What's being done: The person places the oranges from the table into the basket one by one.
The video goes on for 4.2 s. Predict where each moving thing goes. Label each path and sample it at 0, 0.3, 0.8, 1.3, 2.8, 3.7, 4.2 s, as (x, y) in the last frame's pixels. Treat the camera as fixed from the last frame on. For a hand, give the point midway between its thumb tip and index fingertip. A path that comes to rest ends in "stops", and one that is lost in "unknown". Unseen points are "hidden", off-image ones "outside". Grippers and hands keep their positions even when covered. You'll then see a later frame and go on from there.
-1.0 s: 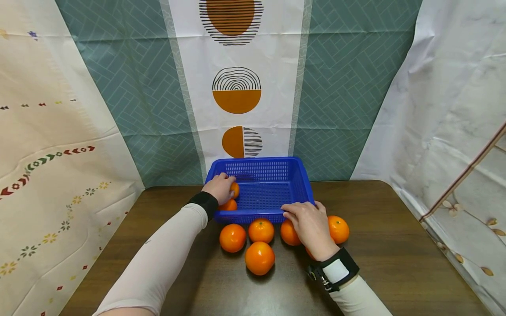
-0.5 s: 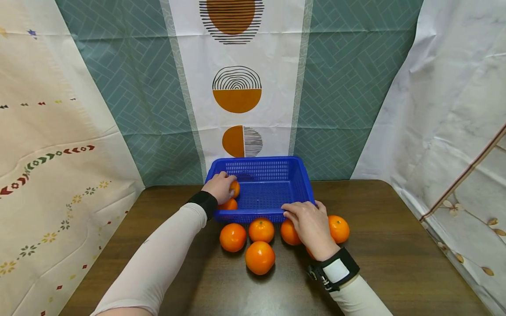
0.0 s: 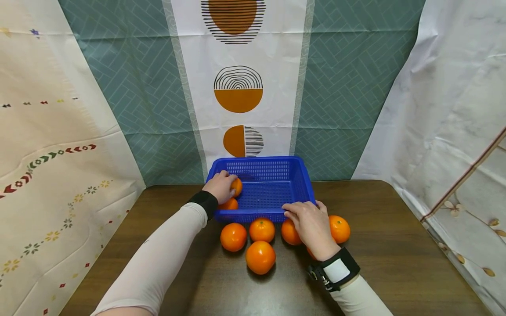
left hand: (234, 184) (233, 182) (228, 180) (220, 187) (218, 208) (217, 215) (217, 215)

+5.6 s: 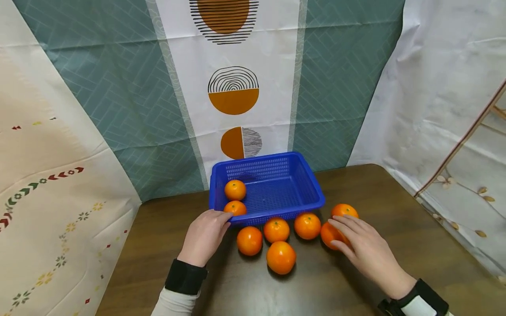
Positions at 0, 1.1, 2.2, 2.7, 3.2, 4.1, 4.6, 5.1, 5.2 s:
orange: (333, 234) (333, 234) (336, 242) (336, 245) (335, 243) (314, 215) (299, 207) (280, 198) (277, 197)
right hand: (327, 234) (325, 241) (329, 245) (329, 248) (328, 246) (308, 219) (292, 209) (274, 198) (272, 198)

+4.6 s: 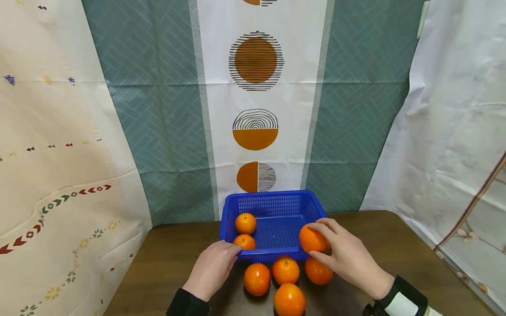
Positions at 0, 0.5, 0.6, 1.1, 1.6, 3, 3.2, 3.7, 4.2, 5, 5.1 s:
orange: (314, 239) (295, 229) (292, 227) (286, 222) (279, 226) (269, 235) stops
right hand: (306, 241) (288, 229) (286, 228) (282, 224) (275, 227) (263, 235) stops

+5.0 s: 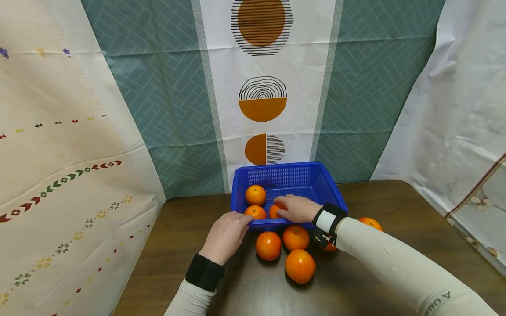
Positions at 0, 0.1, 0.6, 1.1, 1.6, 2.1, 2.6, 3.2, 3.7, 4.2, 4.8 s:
right hand: (273, 209) (273, 208) (274, 208) (274, 205) (281, 204) (294, 205) (315, 206) (338, 216) (349, 223) (354, 227) (355, 228)

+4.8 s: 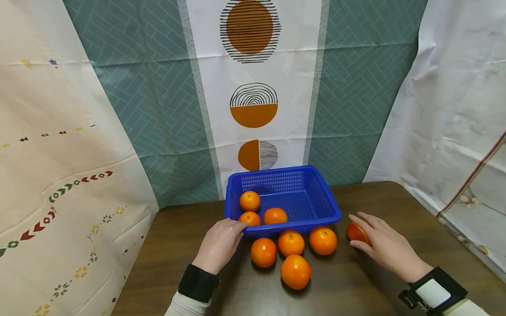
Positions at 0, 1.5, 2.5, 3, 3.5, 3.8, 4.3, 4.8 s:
orange: (359, 233) (359, 232) (358, 232) (358, 231) (361, 230) (362, 227) (362, 222) (354, 213)
right hand: (349, 231) (351, 234) (351, 234) (352, 234) (354, 232) (354, 228) (354, 223) (344, 214)

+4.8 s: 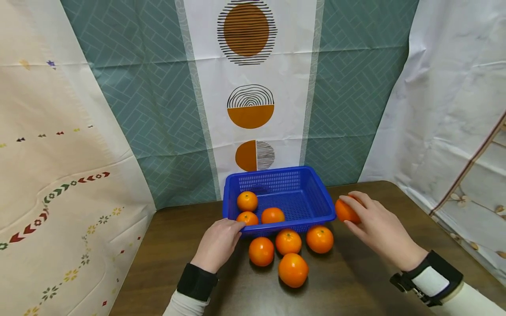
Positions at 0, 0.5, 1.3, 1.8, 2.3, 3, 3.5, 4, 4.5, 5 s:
orange: (348, 209) (325, 201) (314, 199) (307, 201) (302, 206) (297, 210) (294, 213) stops
right hand: (340, 212) (317, 205) (307, 201) (299, 203) (296, 205) (291, 209) (288, 212) (287, 212) unknown

